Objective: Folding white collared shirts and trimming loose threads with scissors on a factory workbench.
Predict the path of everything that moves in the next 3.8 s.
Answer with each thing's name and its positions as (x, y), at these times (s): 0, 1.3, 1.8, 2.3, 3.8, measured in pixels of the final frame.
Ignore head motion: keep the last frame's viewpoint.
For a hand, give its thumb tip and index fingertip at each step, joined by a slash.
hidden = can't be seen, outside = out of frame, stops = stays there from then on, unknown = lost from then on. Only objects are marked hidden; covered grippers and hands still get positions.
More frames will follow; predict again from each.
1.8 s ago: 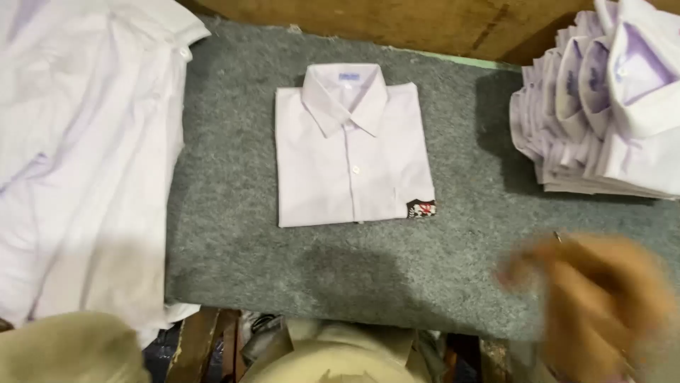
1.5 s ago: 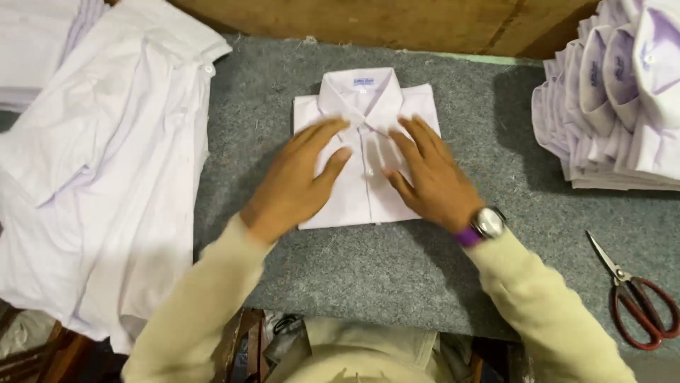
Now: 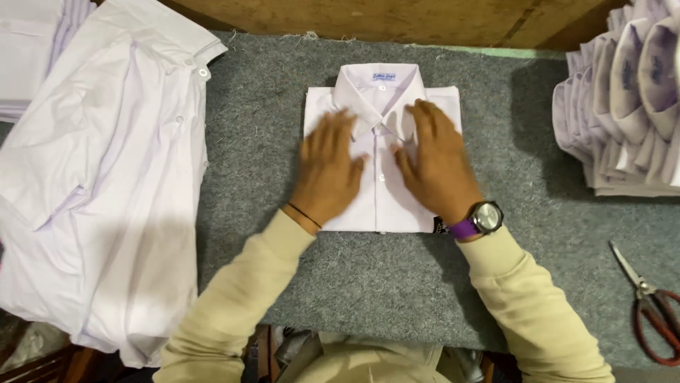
left hand: (361, 153)/(352, 115) (321, 105)/(321, 80) (320, 92)/(320, 83) (348, 158)/(330, 122) (353, 82)/(359, 64)
right hand: (398, 143)/(412, 107) (377, 160)/(380, 118) (369, 161)/(373, 123) (385, 163)/(385, 125) (395, 89)/(392, 71)

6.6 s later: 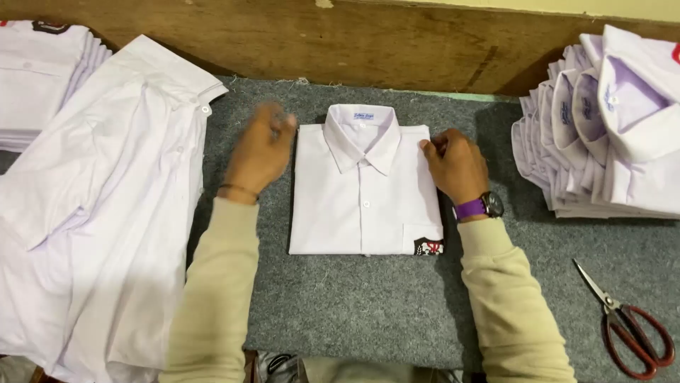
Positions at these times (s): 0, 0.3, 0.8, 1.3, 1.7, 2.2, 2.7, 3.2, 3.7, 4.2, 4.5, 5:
folded white collared shirt with pocket badge: (365, 188) (367, 190) (370, 186) (369, 187) (368, 189) (370, 190) (368, 189) (368, 188) (368, 187) (366, 188) (370, 187) (366, 205)
left hand: (288, 114)/(280, 108) (308, 131)/(303, 131) (306, 127)/(307, 127) (310, 155)/(298, 146) (309, 191)/(288, 167) (355, 171)/(354, 139) (395, 134)/(388, 128) (403, 122)/(387, 131) (326, 110)/(319, 104) (318, 127)/(307, 127) (316, 153)/(295, 127) (314, 207)/(303, 176)
right hand: (428, 145)/(438, 143) (432, 140)/(436, 144) (433, 135)/(440, 138) (435, 162)/(438, 167) (410, 183)/(427, 163) (342, 244)/(339, 205) (342, 249)/(342, 206) (395, 184)/(412, 157) (402, 148)/(410, 124) (401, 156)/(399, 127) (400, 161)/(392, 142) (418, 179)/(429, 175)

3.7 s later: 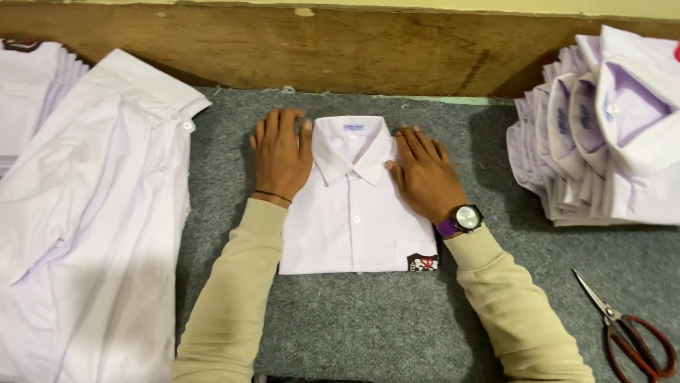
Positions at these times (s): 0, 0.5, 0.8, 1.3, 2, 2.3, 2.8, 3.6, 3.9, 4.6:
folded white collared shirt with pocket badge: (356, 202) (355, 203) (358, 204) (355, 222) (361, 240) (355, 248) (357, 244) (358, 246) stops
left hand: (308, 126)/(301, 119) (302, 142)/(291, 141) (300, 171)/(277, 144) (300, 229)/(288, 195) (305, 295)/(291, 246) (304, 287)/(272, 235) (293, 209)/(260, 175) (308, 289)/(260, 240) (311, 324)/(280, 269) (289, 297)/(288, 301)
right hand: (389, 161)/(398, 134) (389, 169)/(385, 140) (388, 175)/(378, 157) (408, 192)/(420, 186) (419, 248)/(436, 214) (413, 264)/(435, 222) (300, 259)/(305, 220) (326, 227)/(319, 207) (295, 219)/(299, 201) (282, 220)/(285, 220)

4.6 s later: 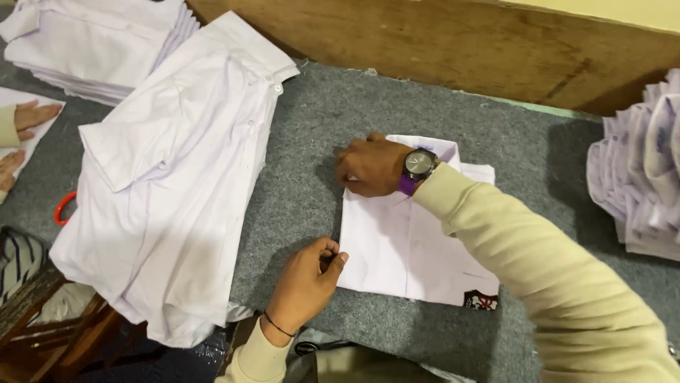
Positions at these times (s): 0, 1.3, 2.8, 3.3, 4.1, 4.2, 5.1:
folded white collared shirt with pocket badge: (419, 228) (416, 225) (418, 227) (432, 222) (434, 222) (436, 223) (438, 225)
left hand: (347, 255)/(343, 260) (343, 262)/(337, 261) (351, 208)/(344, 203) (376, 187)/(366, 164) (520, 179)/(517, 156) (529, 180)/(517, 160) (516, 200)/(514, 192)
right hand: (349, 186)/(349, 188) (315, 191)/(347, 179) (481, 234)/(491, 229) (496, 227)/(512, 209) (430, 258)/(459, 220) (430, 258)/(458, 220) (504, 271)/(518, 269)

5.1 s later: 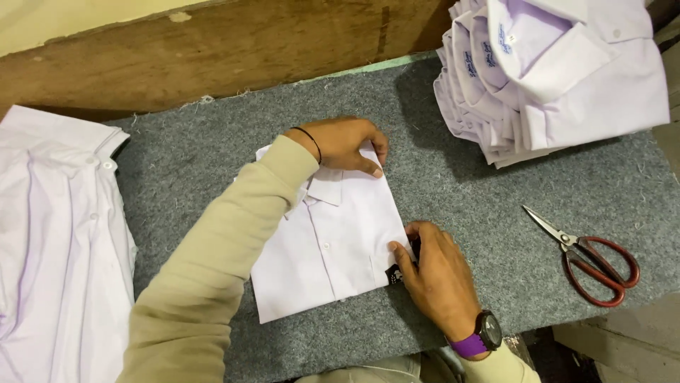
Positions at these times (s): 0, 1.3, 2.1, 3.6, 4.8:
folded white collared shirt with pocket badge: (323, 231) (322, 232) (319, 237) (627, 41) (571, 49)
left hand: (380, 174)/(378, 165) (388, 139)/(383, 104) (269, 163)/(259, 182) (561, 68)/(518, 26) (533, 55)/(515, 14)
right hand: (395, 247)/(410, 235) (346, 279)/(368, 221) (404, 259)/(413, 260) outside (544, 0)/outside

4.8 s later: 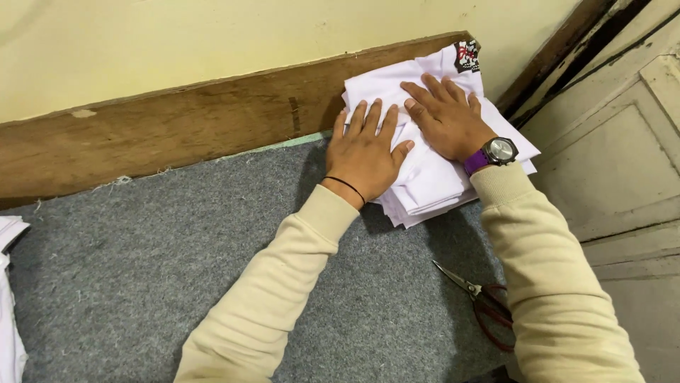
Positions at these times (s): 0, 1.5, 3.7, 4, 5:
folded white collared shirt with pocket badge: (436, 138) hidden (287, 236) stops
unfolded white collared shirt: (8, 319) outside outside (248, 379) outside
left hand: (410, 142)/(394, 108) outside outside (122, 293)/(115, 262) outside
right hand: (408, 103)/(404, 85) outside (245, 232)/(260, 238) (275, 297)/(306, 284) outside

